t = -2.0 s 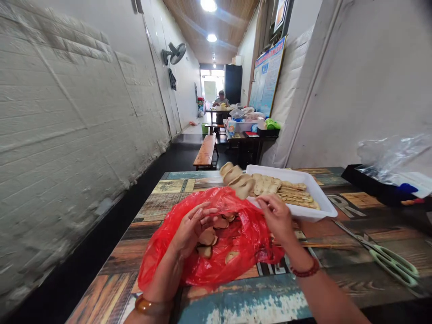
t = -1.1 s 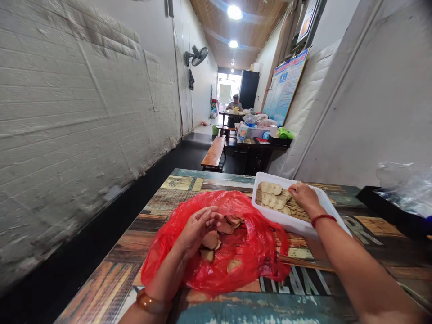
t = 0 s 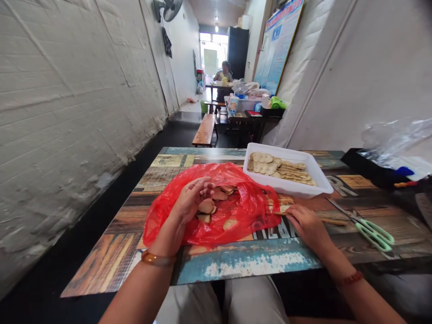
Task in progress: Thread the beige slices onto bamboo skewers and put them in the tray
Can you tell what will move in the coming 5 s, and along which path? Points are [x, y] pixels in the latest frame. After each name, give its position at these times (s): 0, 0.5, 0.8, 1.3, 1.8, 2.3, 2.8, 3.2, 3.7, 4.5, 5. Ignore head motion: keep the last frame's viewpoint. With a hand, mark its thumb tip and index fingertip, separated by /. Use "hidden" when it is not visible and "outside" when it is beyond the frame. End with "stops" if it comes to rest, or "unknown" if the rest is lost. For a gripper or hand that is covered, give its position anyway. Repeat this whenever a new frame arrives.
bunch of bamboo skewers: [324, 220] [306, 213] [262, 206] [262, 204] [261, 201] [273, 210] [282, 216] stops
single bamboo skewer: hidden hidden hidden hidden [207, 186] [202, 193] [212, 193] [218, 198] [225, 197] stops
large oval beige slice: hidden hidden hidden hidden hidden hidden hidden hidden [204, 205] [210, 194] [210, 187]
left hand: [206, 182]/[211, 181] [208, 185]/[213, 183] [220, 195]/[222, 195] [227, 196]/[227, 200] [183, 178]/[183, 186] [176, 181]/[178, 189] [200, 184]/[200, 195] [208, 188]/[205, 197] [205, 211]/[208, 204] [208, 189]/[204, 192] [211, 192]/[211, 182]
right hand: [289, 216]/[286, 215] [279, 208]/[275, 202] [238, 203]/[240, 205] [238, 202]/[241, 208] [245, 197]/[249, 203] [254, 201]/[255, 199] [218, 196]/[215, 188] [221, 203]/[216, 203] [223, 199]/[221, 203] stops

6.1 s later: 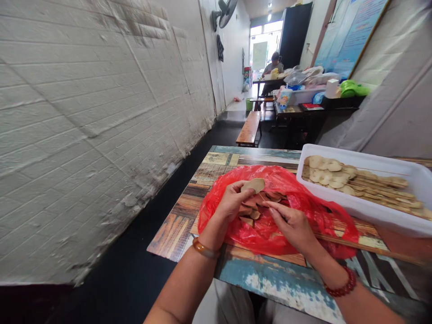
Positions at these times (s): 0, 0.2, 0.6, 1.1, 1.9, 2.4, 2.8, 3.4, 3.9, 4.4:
large oval beige slice: [254, 185] [255, 187] [257, 188] [256, 188] [256, 191] [257, 192] [258, 193] [261, 192] [263, 192] [266, 193]
left hand: [255, 191]/[255, 189] [258, 192]/[257, 189] [257, 193]/[258, 191] [260, 195]/[258, 191] [258, 194]/[256, 200] [258, 197]/[257, 198] [259, 197]/[258, 199] [260, 193]/[260, 197] [261, 194]/[260, 199] [259, 189]/[266, 190]
right hand: [271, 210]/[262, 204] [272, 209]/[262, 204] [272, 209]/[263, 204] [272, 209]/[263, 203] [272, 213]/[265, 207] [272, 213]/[264, 208] [273, 214]/[264, 208] [272, 211]/[264, 207] [269, 209]/[267, 212] [272, 205]/[268, 210]

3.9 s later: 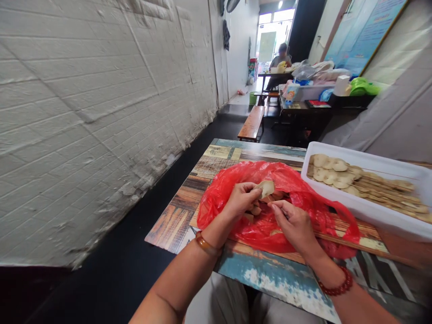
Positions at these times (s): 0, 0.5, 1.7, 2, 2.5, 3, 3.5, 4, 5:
single bamboo skewer: [272, 202] [277, 201] [271, 204] [274, 204] [283, 197] [284, 196] [278, 203] [272, 203] [269, 204]
large oval beige slice: [266, 188] [270, 189] [265, 190] [270, 193] [278, 187] [278, 187] [271, 192] [268, 195] [265, 197]
irregular beige slice: hidden hidden hidden hidden hidden [255, 192] [252, 181] [248, 178] [246, 175]
left hand: [264, 190]/[263, 195] [264, 185]/[270, 186] [266, 188]/[267, 198] [271, 193]/[272, 201] [259, 194]/[258, 195] [259, 192]/[254, 195] [253, 180]/[250, 181] [250, 180]/[247, 180] [247, 176]/[247, 177]
right hand: [272, 206]/[269, 208] [275, 202]/[270, 206] [272, 208]/[266, 211] [273, 206]/[268, 210] [284, 199]/[279, 202] [284, 200]/[278, 202] [278, 205]/[274, 208] [275, 207]/[271, 209] [273, 208]/[268, 210]

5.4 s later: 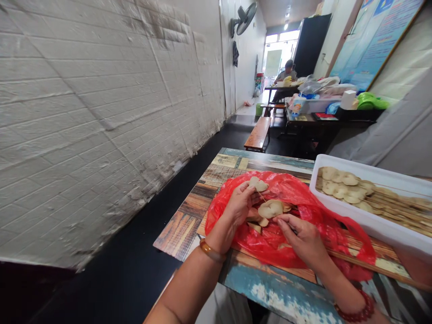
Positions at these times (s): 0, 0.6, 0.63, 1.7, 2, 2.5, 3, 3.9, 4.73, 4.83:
irregular beige slice: [258, 184] [259, 184] [260, 184] [261, 187] [261, 189] [261, 190] [262, 193] [264, 192] stops
left hand: [259, 187]/[259, 185] [261, 187]/[261, 186] [261, 187]/[261, 185] [262, 189]/[263, 194] [263, 191]/[263, 198] [260, 192]/[261, 195] [261, 195]/[260, 197] [261, 191]/[262, 190] [262, 186]/[268, 193] [266, 191]/[270, 195]

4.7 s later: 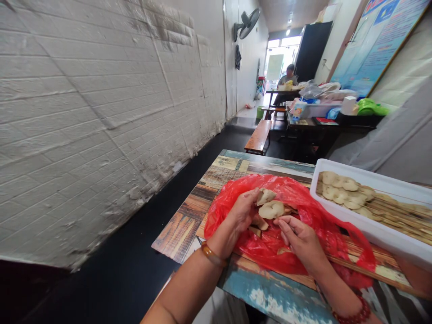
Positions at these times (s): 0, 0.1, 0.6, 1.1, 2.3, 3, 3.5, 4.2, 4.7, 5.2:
single bamboo skewer: [278, 220] [278, 220] [273, 218] [274, 218] [277, 219] [279, 220] [284, 220] [299, 210] stops
large oval beige slice: [271, 210] [271, 211] [262, 203] [265, 203] [268, 206] [273, 212] [279, 212] [295, 202] stops
irregular beige slice: [266, 196] [266, 195] [257, 191] [259, 193] hidden [270, 201] [274, 200] [291, 191] stops
left hand: [263, 189]/[269, 197] [266, 195]/[271, 198] [256, 188]/[258, 192] [261, 190]/[261, 196] unknown
right hand: [279, 222]/[274, 226] [278, 222]/[274, 227] [277, 225]/[272, 229] [278, 225]/[274, 231] [278, 224]/[276, 230] [279, 223]/[277, 230] [284, 220]/[283, 229] [301, 211]/[297, 216] [297, 212]/[293, 217] [297, 211]/[294, 217]

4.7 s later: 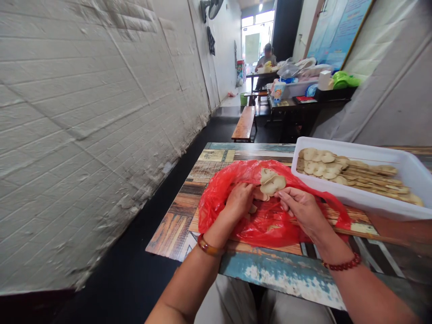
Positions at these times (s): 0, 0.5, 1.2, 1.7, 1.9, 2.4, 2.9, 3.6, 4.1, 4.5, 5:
single bamboo skewer: [278, 193] [279, 192] [276, 192] [275, 194] [271, 200] [265, 205] stops
large oval beige slice: [273, 185] [273, 186] [272, 184] [271, 187] [266, 194] [260, 200] stops
irregular beige slice: [269, 176] [269, 176] [267, 175] [265, 179] [258, 186] [253, 192] stops
small beige slice: hidden hidden [253, 191] [243, 179] [235, 175] [231, 174] [231, 174] [235, 175] stops
left hand: [255, 195]/[257, 192] [259, 198]/[259, 197] [255, 195]/[255, 195] [241, 177]/[241, 179] [237, 177]/[237, 174] [233, 176]/[232, 172] [232, 177]/[232, 172] [235, 179]/[237, 175] [236, 177]/[235, 175] [238, 178]/[236, 174] [234, 177]/[234, 181]
right hand: [278, 193]/[276, 198] [278, 191]/[277, 198] [277, 191]/[275, 198] [276, 196]/[273, 201] [271, 203]/[270, 209] [266, 208]/[266, 215] stops

